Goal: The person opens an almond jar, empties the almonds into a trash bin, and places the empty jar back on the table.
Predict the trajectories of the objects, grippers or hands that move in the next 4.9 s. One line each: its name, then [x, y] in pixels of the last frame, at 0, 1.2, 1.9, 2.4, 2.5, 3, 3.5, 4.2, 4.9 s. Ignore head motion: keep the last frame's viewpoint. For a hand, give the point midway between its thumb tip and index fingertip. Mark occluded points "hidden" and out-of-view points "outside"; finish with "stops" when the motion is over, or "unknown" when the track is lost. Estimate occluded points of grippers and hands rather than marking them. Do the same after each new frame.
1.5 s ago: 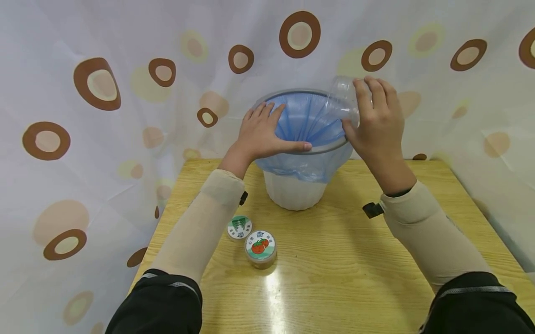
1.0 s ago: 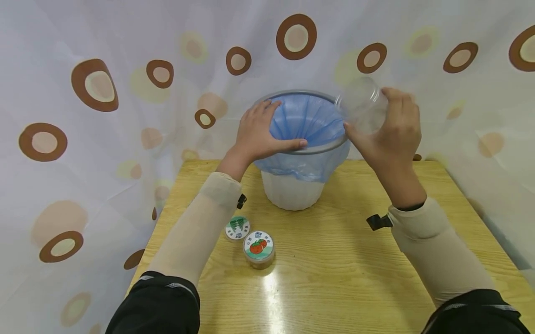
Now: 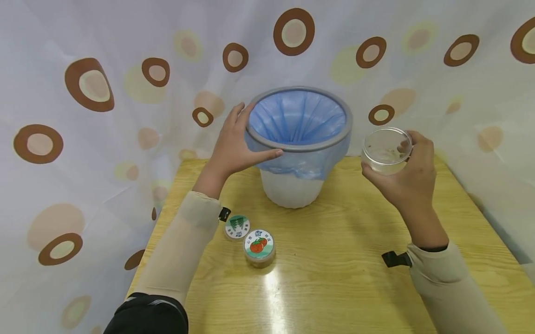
clear open plastic jar: [387, 151] [360, 190] [349, 199] [343, 206] [343, 207] [342, 211] [342, 215] stops
left hand: [274, 128] [260, 183] [262, 201] [265, 213] [266, 216] [267, 221] [267, 223] [272, 224] [275, 225]
right hand: [386, 149] [361, 182] [350, 193] [345, 199] [344, 201] stops

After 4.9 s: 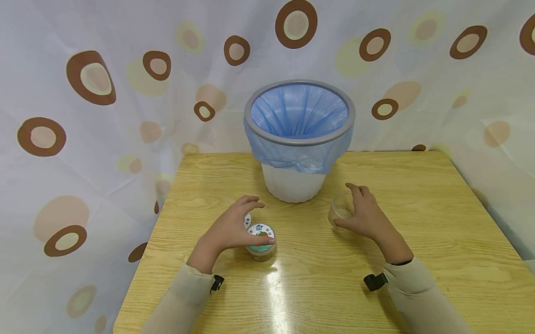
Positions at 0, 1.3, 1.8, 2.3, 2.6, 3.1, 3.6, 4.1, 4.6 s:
left hand: [276, 220] [279, 227] [280, 228] [280, 229] [280, 231] [281, 233] stops
right hand: [343, 200] [312, 205] [303, 212] [295, 218] [291, 222] [286, 227] [282, 231] [278, 233] [276, 234]

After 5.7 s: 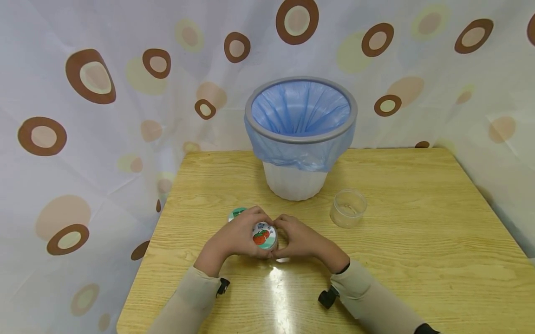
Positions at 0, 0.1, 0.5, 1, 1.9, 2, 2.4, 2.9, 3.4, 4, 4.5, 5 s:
almond jar with red-fruit label lid: [265, 239] [265, 239] [266, 239] [266, 238] [271, 235] [271, 234] [274, 232] [275, 231] [278, 232] stops
left hand: [279, 238] [279, 238] [278, 237] [279, 235] [282, 231] stops

